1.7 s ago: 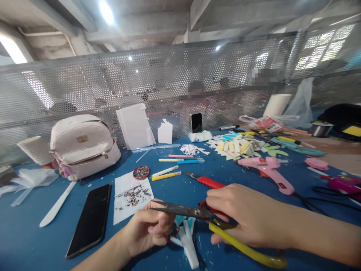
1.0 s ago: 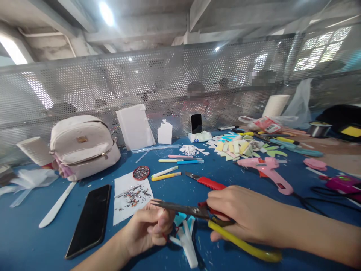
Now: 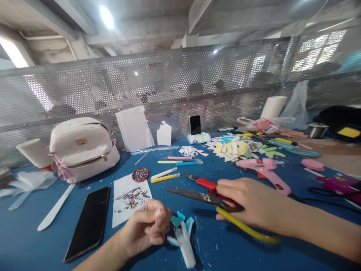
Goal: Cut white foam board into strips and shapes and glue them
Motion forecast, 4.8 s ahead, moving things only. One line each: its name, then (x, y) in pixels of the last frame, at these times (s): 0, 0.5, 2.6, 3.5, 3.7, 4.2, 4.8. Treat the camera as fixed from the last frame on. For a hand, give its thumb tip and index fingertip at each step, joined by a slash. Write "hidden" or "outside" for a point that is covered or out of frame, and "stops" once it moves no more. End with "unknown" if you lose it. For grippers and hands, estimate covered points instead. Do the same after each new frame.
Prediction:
scissors with red and yellow handles: (219, 203) (221, 194) (228, 214) (232, 218) (231, 218) (231, 220) (230, 207)
left hand: (162, 214)/(155, 227) (158, 207)/(155, 218) (168, 209)/(171, 229) (171, 212)/(173, 233) (171, 214)/(173, 235) (170, 212)/(170, 231) (168, 203)/(167, 222)
right hand: (213, 215)/(231, 210) (225, 192)/(231, 190) (228, 230)/(233, 214) (237, 231)/(262, 232) (237, 226)/(263, 235) (237, 226)/(268, 242) (227, 207)/(254, 239)

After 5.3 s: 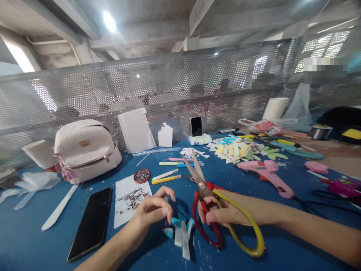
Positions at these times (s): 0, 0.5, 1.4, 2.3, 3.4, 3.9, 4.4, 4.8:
scissors with red and yellow handles: (207, 196) (186, 171) (213, 200) (218, 200) stops
left hand: (172, 207)/(173, 226) (172, 203)/(173, 219) (168, 202)/(171, 218) (167, 202)/(170, 217) (167, 202)/(169, 219) (165, 201)/(168, 216) (166, 199)/(168, 214) (171, 204)/(172, 220)
right hand: (207, 226)/(207, 222) (182, 184)/(176, 188) (220, 219)/(224, 234) (216, 185)/(223, 193) (185, 181)/(186, 179) (192, 165)/(195, 168) outside (180, 196)/(176, 197)

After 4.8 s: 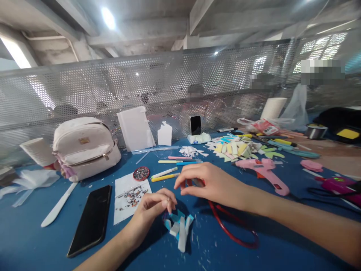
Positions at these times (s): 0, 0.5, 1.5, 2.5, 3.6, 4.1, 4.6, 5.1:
left hand: (171, 200)/(171, 216) (171, 199)/(174, 213) (171, 197)/(173, 209) (171, 196)/(175, 205) (169, 195)/(168, 198) (170, 197)/(169, 198) (165, 192)/(165, 195) (167, 194)/(165, 198)
right hand: (180, 192)/(176, 193) (166, 199)/(167, 198) (166, 192)/(171, 199) (166, 195)/(170, 198) (169, 188)/(169, 193) (169, 189)/(169, 192) (167, 191)/(169, 192) (168, 194)/(169, 195)

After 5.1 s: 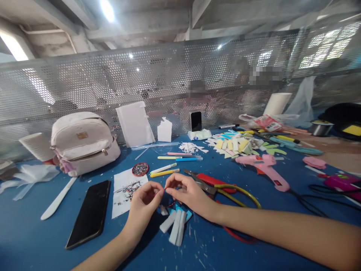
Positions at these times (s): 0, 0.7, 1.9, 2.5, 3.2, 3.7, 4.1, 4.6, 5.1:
right hand: (166, 189)/(167, 190) (165, 191)/(167, 192) (197, 169)/(186, 169) (192, 167)/(186, 168) (194, 170)/(187, 170) (193, 171)/(189, 173) (195, 173)/(189, 174) (197, 175)/(190, 175) (195, 176)/(189, 176)

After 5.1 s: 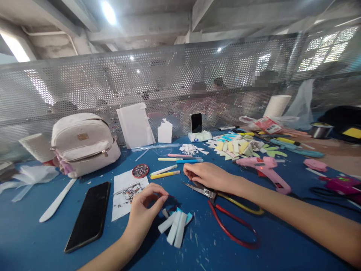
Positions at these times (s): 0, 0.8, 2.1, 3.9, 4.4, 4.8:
left hand: (166, 194)/(168, 197) (166, 194)/(168, 196) (166, 194)/(167, 195) (167, 195)/(168, 197) (167, 195)/(167, 198) (167, 195)/(166, 189)
right hand: (195, 178)/(190, 178) (195, 175)/(191, 173) (295, 255)/(282, 256) unknown

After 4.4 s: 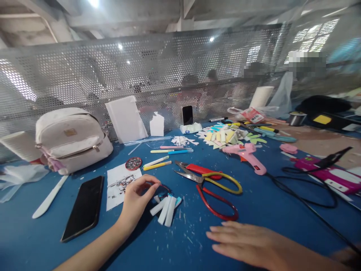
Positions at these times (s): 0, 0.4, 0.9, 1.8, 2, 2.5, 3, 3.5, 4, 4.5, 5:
scissors with red and yellow handles: (205, 183) (205, 182) (205, 182) (198, 178) (187, 184) (184, 187) (185, 187) (187, 186) (188, 178) (191, 175) (190, 182)
left hand: (158, 182)/(159, 184) (158, 182)/(157, 177) (159, 184)/(158, 180) (157, 179)/(151, 167) (157, 181)/(150, 167) (158, 185)/(150, 166) (158, 184)/(150, 167) (159, 182)/(151, 166) (159, 180)/(151, 167) (152, 174)/(151, 164) (159, 182)/(169, 174)
right hand: outside/(224, 250) (220, 188)/(214, 181) (213, 179)/(215, 176) (194, 184)/(200, 182) (185, 191)/(190, 182) (185, 194)/(187, 183) (185, 194)/(188, 184) (186, 192)/(192, 184) (188, 181)/(196, 178) (191, 177)/(195, 174) (191, 184)/(193, 175)

